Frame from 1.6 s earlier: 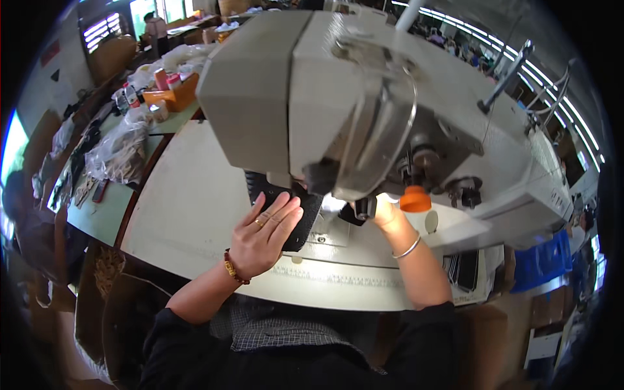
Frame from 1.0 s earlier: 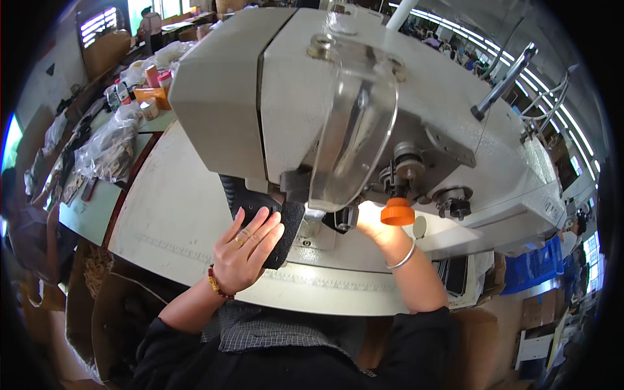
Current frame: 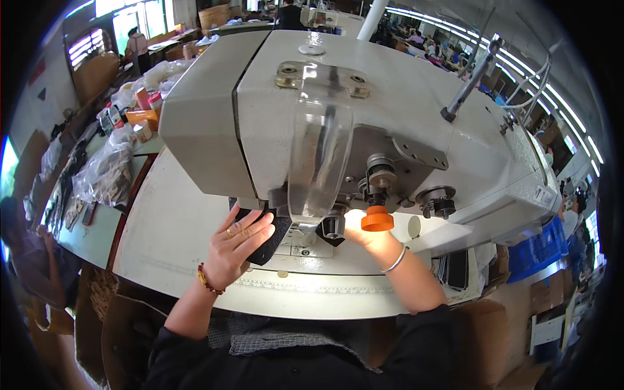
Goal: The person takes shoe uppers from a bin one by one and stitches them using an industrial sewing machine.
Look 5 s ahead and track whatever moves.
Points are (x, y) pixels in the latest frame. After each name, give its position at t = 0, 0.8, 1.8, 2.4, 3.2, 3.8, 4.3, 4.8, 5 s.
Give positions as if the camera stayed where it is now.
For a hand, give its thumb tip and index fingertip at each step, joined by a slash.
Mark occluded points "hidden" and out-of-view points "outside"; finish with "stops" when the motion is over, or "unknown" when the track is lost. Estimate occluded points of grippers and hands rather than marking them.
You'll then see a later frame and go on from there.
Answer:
brown and black boot upper: (265, 222) (266, 223) (274, 227) (274, 222) (216, 229) (235, 234) (260, 273) (267, 278) (259, 280)
left hand: (254, 243)/(272, 231) (275, 252)/(282, 235) (263, 236)/(276, 221) (269, 230)/(278, 212) (284, 247)/(279, 222) (239, 297)/(241, 257) (270, 221)/(269, 224) (282, 229)/(285, 222) (280, 224)/(284, 214)
right hand: (328, 220)/(318, 210) (308, 251)/(293, 247) (302, 247)/(299, 238) (304, 257)/(293, 249) (275, 270)/(273, 251) (282, 259)/(281, 254) (310, 258)/(301, 247) (318, 251)/(311, 227) (312, 253)/(308, 228)

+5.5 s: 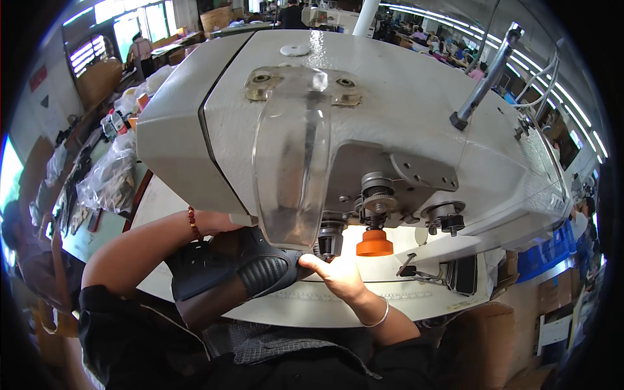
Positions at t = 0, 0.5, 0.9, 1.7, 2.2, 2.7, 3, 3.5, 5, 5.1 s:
brown and black boot upper: (239, 268) (233, 246) (235, 235) (242, 252) (248, 259) (242, 257) (239, 250) (240, 249) (250, 247) (249, 246)
left hand: (266, 224)/(266, 222) (267, 212)/(270, 197) (265, 223)/(276, 194) (247, 297)/(254, 244) (251, 277)/(258, 254) (247, 276)/(257, 251) (240, 265)/(254, 239) (242, 255)/(252, 234) (237, 262)/(252, 222) (235, 259)/(250, 220)
right hand: (299, 261)/(299, 245) (285, 255)/(287, 250) (286, 252)/(285, 242) (295, 248)/(295, 249) (304, 268)/(299, 248) (300, 269)/(294, 269) (293, 270)/(290, 269) (294, 257)/(292, 257) (295, 260)/(295, 253) (296, 261)/(299, 264)

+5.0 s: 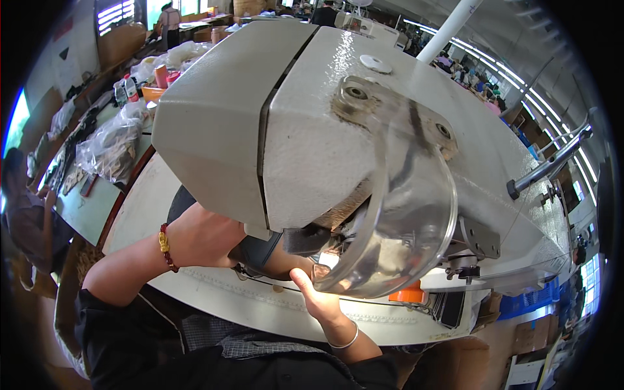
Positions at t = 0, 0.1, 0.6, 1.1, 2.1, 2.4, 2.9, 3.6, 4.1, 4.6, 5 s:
brown and black boot upper: (249, 249) (248, 248) (241, 252) (235, 246) (268, 241) (245, 228) (241, 221) (223, 235) (229, 264) (228, 254) (220, 250)
right hand: (293, 269)/(293, 262) (293, 270)/(295, 274) (299, 287)/(296, 260) (288, 285)/(285, 268) (318, 255)/(320, 244) (318, 257)/(324, 243) (318, 250)/(322, 246) (254, 291)/(250, 265) (288, 284)/(282, 269) (554, 282)/(550, 270) (564, 263)/(555, 259)

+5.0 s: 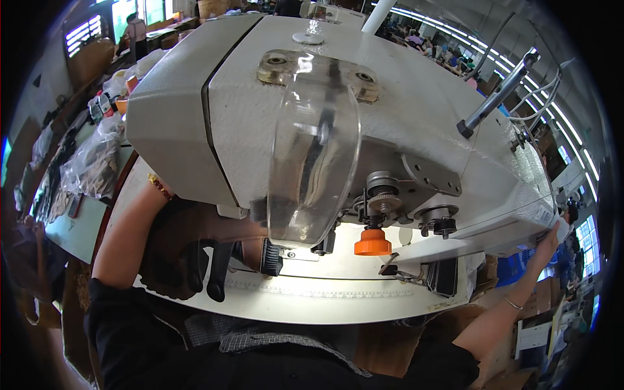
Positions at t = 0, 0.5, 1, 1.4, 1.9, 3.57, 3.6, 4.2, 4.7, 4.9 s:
brown and black boot upper: (207, 246) (211, 244) (208, 248) (196, 243) (201, 239) (258, 283) stops
left hand: (202, 152)/(201, 139) (216, 147)/(216, 134) (213, 162)/(212, 148) (255, 249)/(258, 231) (254, 236)/(259, 219) (268, 223)/(269, 201) (267, 222)/(269, 201) (264, 213)/(267, 201) (254, 198)/(271, 185) (255, 200)/(272, 184)
right hand: (555, 222)/(546, 219) (556, 235)/(553, 230) (257, 275)/(263, 260) (249, 276)/(253, 280) (250, 264)/(251, 269) (309, 249)/(307, 231) (309, 247)/(308, 234) (315, 244)/(315, 234) (337, 228)/(325, 224) (329, 232)/(324, 227)

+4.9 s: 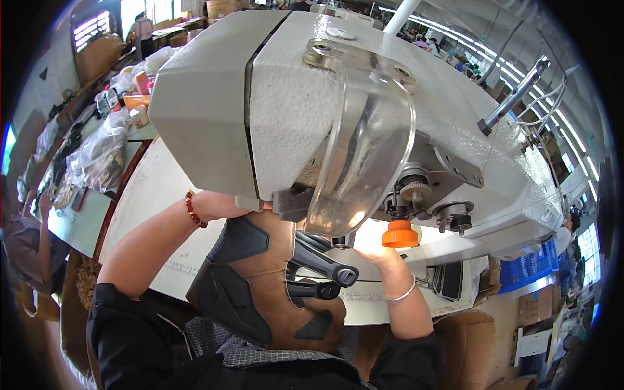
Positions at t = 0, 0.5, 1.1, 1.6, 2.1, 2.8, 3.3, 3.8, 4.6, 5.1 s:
brown and black boot upper: (268, 276) (228, 252) (212, 238) (209, 241) (206, 243) (205, 243) (204, 242) (203, 238) (200, 228) (202, 230)
left hand: (267, 197)/(284, 182) (272, 213)/(274, 196) (277, 246)/(284, 228) (281, 249)/(280, 235) (280, 254)/(280, 241) (278, 254)/(281, 238) (275, 256)/(282, 241) (275, 246)/(281, 234) (276, 235)/(293, 215) (263, 241)/(271, 219)
right hand: (340, 231)/(335, 226) (301, 254)/(303, 246) (265, 281)/(267, 281) (273, 277)/(267, 273) (277, 272)/(270, 271) (282, 260)/(272, 250) (282, 258)/(280, 243) (280, 257)/(275, 242) (285, 250)/(283, 236) (295, 241)/(294, 230)

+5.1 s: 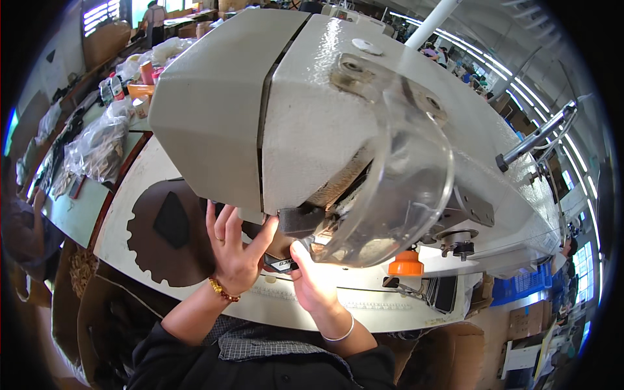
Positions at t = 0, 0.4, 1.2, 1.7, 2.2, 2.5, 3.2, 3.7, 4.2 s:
brown and black boot upper: (200, 232) (198, 228) (199, 219) (198, 219) (201, 218) (200, 212) (204, 217) (202, 227) (216, 259)
left hand: (262, 247)/(271, 225) (259, 241)/(271, 222) (257, 234)/(271, 216) (254, 234)/(267, 217) (258, 224)/(267, 212) (260, 218)/(269, 203) (263, 231)/(273, 208) (240, 160)/(247, 150) (272, 188)/(278, 178)
right hand: (293, 248)/(293, 237) (303, 260)/(298, 255) (303, 253)/(298, 246) (303, 261)/(295, 237) (312, 250)/(312, 230) (305, 246)/(311, 231) (305, 238)/(312, 233) (301, 238)/(297, 224) (304, 238)/(303, 231)

